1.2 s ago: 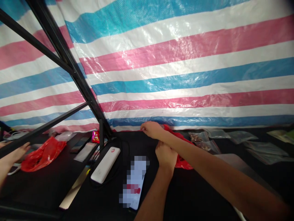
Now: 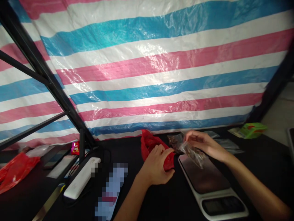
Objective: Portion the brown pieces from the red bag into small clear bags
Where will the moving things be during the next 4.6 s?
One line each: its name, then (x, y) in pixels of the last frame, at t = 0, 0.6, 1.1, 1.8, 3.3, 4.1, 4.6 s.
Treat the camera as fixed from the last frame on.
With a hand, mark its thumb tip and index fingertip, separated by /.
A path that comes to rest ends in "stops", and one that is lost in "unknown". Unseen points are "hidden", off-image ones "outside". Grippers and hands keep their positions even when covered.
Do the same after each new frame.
small clear bag of brown pieces: (193, 154) (204, 165) (205, 165) (198, 159) (171, 141) (202, 167) (202, 167)
left hand: (171, 168)/(171, 149) (171, 156)/(167, 145) (154, 145)/(154, 150) (149, 142)/(150, 150) (149, 142)/(150, 151) (151, 143)/(151, 152) (154, 145)/(155, 153)
right hand: (186, 142)/(187, 144) (195, 151)/(191, 150) (201, 165)/(192, 152) (200, 167)/(189, 156) (168, 145)/(163, 135) (200, 138)/(196, 139) (197, 147)/(194, 151)

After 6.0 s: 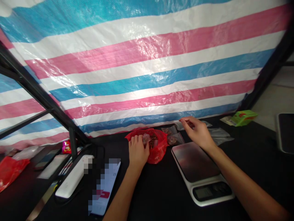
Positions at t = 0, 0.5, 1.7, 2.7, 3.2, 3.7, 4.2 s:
small clear bag of brown pieces: (146, 139) (146, 141) (192, 160) (191, 157) (189, 156) (168, 151) (164, 150)
left hand: (146, 142)/(144, 138) (144, 144)/(146, 137) (151, 143)/(154, 136) (153, 145)/(157, 145) (157, 147)/(160, 146) (163, 146)/(164, 145) (160, 143)/(161, 145)
right hand: (182, 120)/(180, 122) (181, 122)/(179, 123) (182, 145)/(184, 148) (187, 143)/(177, 142) (180, 143)/(180, 145) (166, 146)/(163, 142) (167, 142)/(166, 135)

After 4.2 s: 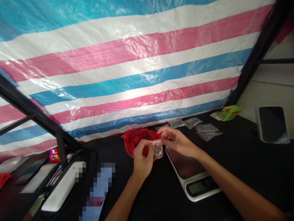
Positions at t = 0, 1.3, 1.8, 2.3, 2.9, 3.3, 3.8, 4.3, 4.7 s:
small clear bag of brown pieces: (157, 149) (159, 151) (163, 134) (164, 132) (163, 128) stops
small clear zip bag: (192, 123) (192, 123) (192, 123) (192, 123) (192, 123) (193, 121) (186, 115) (143, 138) (125, 138)
left hand: (153, 143)/(154, 144) (155, 146)/(156, 147) (149, 146)/(153, 139) (150, 147)/(156, 144) (154, 148)/(157, 141) (157, 149)/(156, 136) (151, 146)/(153, 139) (153, 145)/(145, 132) (136, 140)/(133, 132)
right hand: (160, 141)/(158, 135) (157, 146)/(152, 135) (168, 127)/(168, 122) (171, 129)/(168, 128) (180, 127)/(176, 126) (187, 126)/(185, 127) (186, 119)/(183, 112) (160, 154)/(148, 139) (159, 142)/(149, 141)

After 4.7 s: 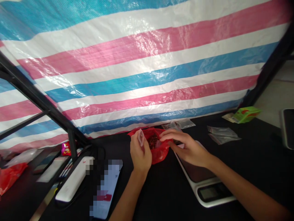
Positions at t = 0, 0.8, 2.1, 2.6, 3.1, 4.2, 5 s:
small clear zip bag: (141, 138) (137, 136) (136, 136) (134, 137) hidden (142, 137) (134, 138)
small clear scoop cup: (158, 144) (158, 139) (156, 142) (154, 138) (150, 133) (151, 130) (156, 143)
left hand: (144, 139)/(141, 131) (146, 142)/(140, 138) (149, 141)/(147, 137) (146, 139)/(145, 136) unknown
right hand: (169, 143)/(158, 142) (161, 141)/(157, 138) (161, 142)/(155, 141) (161, 147)/(154, 147) (154, 137)/(147, 131) (154, 133)/(147, 129) (154, 192)/(145, 185)

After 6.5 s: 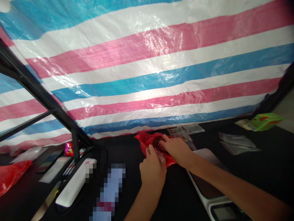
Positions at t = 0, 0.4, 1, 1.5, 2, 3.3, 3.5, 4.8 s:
red plastic bag of brown pieces: (154, 146) (160, 146) (160, 147) (161, 148) (166, 150) (166, 150) (163, 145) (166, 147)
small clear zip bag: (160, 157) (151, 149) (147, 148) (146, 148) (147, 147) (148, 147) (144, 146) (146, 146)
small clear scoop cup: hidden (166, 148) (162, 147) (162, 149) (162, 140) (163, 140) (163, 128) (168, 134)
left hand: (158, 155)/(154, 149) (154, 154)/(152, 148) (154, 151)/(149, 147) (153, 151)/(148, 147) (153, 145)/(148, 141) (152, 149)/(149, 145) (149, 146)/(145, 143) (152, 146)/(148, 144)
right hand: (166, 146)/(162, 145) (169, 148)/(166, 147) (168, 148)/(163, 146) (168, 152)/(161, 148) (165, 141)/(162, 141) (167, 141)/(162, 138) (166, 132)/(160, 126) (168, 136)/(162, 131)

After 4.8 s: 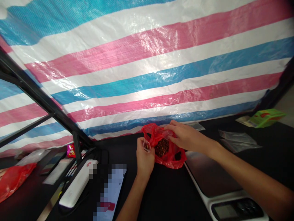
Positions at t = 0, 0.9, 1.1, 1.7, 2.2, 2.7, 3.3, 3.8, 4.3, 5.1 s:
small clear zip bag: (147, 146) (148, 148) (145, 146) (148, 147) (149, 148) (147, 148) (146, 146) (154, 148) (155, 149) (149, 147)
small clear scoop cup: (167, 133) (168, 140) (166, 131) hidden hidden hidden (160, 147) (159, 143) (157, 146) (167, 150)
left hand: (153, 146)/(148, 143) (149, 147)/(149, 146) (148, 145)/(145, 144) (156, 152)/(148, 145) (154, 153)/(148, 146) (153, 151)/(149, 146) (151, 147)/(149, 146) (157, 148)/(157, 146) (158, 150)/(157, 146) (151, 148)/(150, 149)
right hand: (168, 135)/(162, 130) (169, 141)/(165, 140) (167, 135)/(162, 133) (172, 143)/(169, 142) (170, 145)/(166, 143) (166, 149)/(163, 148) (166, 148)/(161, 148) (161, 145)/(157, 145) (161, 149)/(153, 148) (176, 150)/(166, 153)

